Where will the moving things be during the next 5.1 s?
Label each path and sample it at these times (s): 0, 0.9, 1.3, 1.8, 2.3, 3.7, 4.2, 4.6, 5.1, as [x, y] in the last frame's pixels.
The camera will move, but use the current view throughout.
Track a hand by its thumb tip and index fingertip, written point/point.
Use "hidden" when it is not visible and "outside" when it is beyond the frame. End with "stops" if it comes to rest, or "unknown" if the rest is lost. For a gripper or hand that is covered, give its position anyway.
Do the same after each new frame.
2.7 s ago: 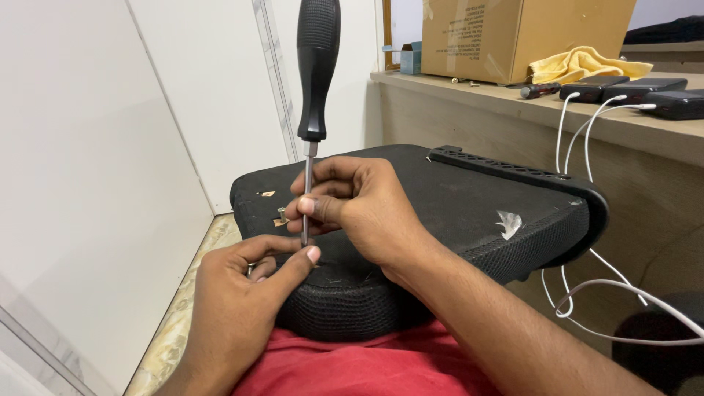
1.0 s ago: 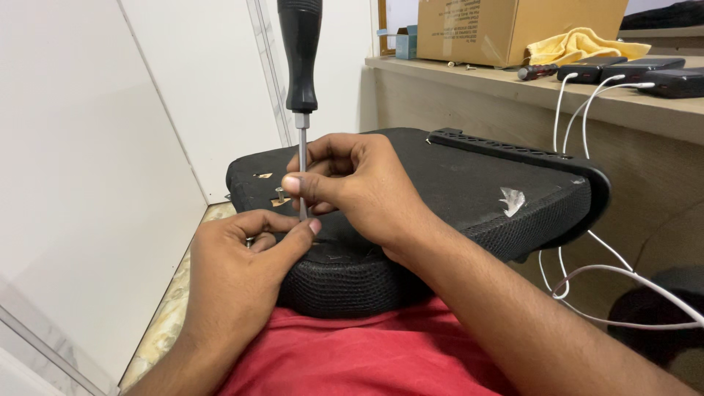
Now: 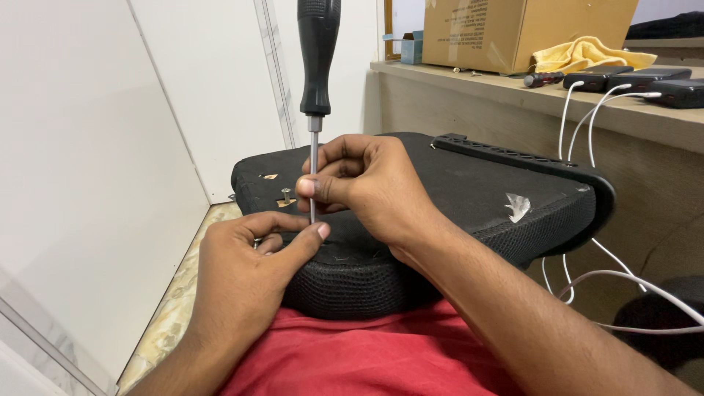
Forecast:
black-handled flathead screwdriver: [316, 103] [285, 108] [308, 105] [313, 105] [317, 107] [311, 104] [316, 105] [311, 105] [305, 104]
right hand: [303, 182]/[307, 174] [292, 195]/[304, 179] [298, 186]/[307, 177] [309, 166]/[292, 162] [305, 177]/[303, 170] [315, 159]/[289, 155] [315, 165]/[292, 166] [311, 164]/[298, 169] [301, 172]/[303, 175]

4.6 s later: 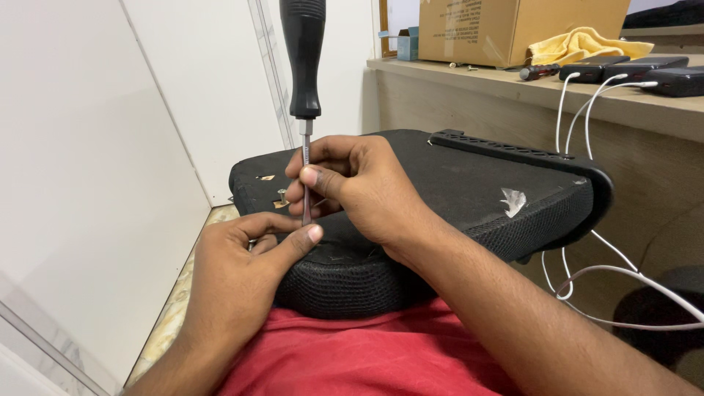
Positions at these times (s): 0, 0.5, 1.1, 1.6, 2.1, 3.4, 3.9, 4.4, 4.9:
right hand: [306, 165]/[293, 170] [296, 173]/[298, 176] [300, 173]/[299, 174] [303, 167]/[293, 165] [302, 171]/[290, 169] [305, 170]/[284, 167] [296, 182]/[297, 176] [290, 182]/[298, 176] [304, 173]/[293, 164]

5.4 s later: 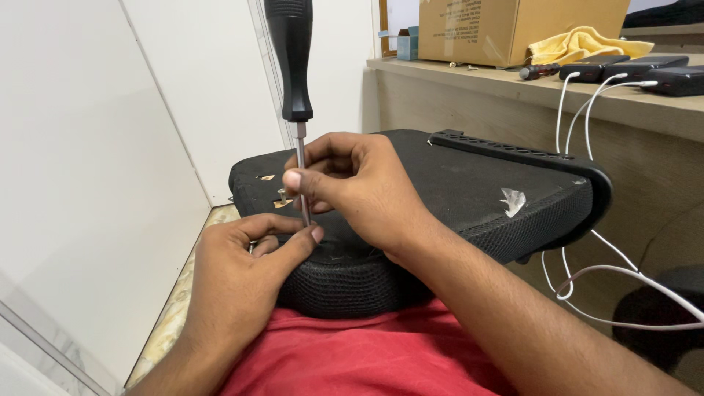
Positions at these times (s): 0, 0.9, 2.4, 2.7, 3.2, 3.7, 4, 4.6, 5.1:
right hand: [290, 176]/[292, 172] [297, 175]/[284, 167] [302, 175]/[296, 170] [287, 186]/[304, 176] [307, 174]/[288, 167] [286, 191]/[302, 178] [293, 177]/[297, 171] [303, 178]/[297, 171] [302, 178]/[284, 162]

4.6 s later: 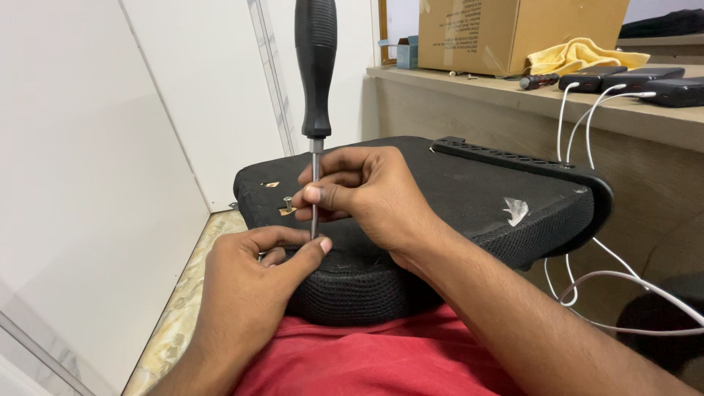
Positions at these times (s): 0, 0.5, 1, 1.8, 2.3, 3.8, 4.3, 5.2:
black-handled flathead screwdriver: [316, 124] [300, 122] [309, 124] [312, 123] [300, 125] [309, 127] [308, 127] [313, 124]
right hand: [310, 186]/[304, 179] [309, 185]/[291, 169] [312, 186]/[302, 176] [310, 184]/[304, 179] [300, 196]/[307, 183] [305, 197]/[310, 185] [301, 197]/[298, 170] [311, 184]/[299, 180]

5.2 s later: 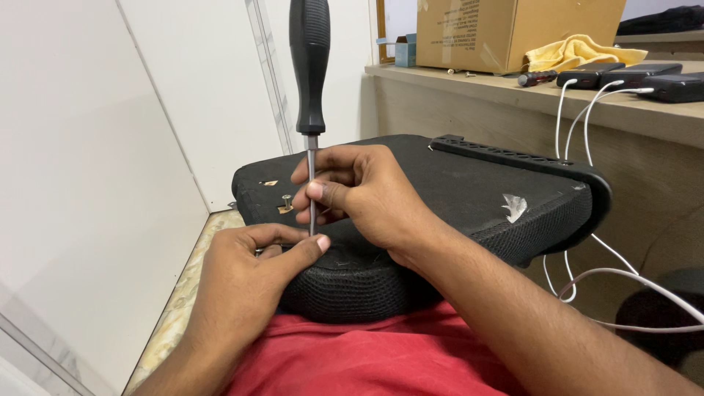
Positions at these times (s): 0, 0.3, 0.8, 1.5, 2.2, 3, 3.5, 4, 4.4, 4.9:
black-handled flathead screwdriver: [310, 121] [305, 123] [306, 124] [299, 123] [293, 123] [289, 126] [284, 126] [299, 125] [302, 125] [305, 125]
right hand: [309, 182]/[297, 178] [303, 189]/[300, 183] [296, 193]/[301, 187] [291, 197]/[302, 194] [305, 192]/[283, 180] [291, 205]/[302, 192] [302, 185]/[286, 169] [303, 196]/[303, 181] [299, 197]/[296, 184] [307, 190]/[290, 185]

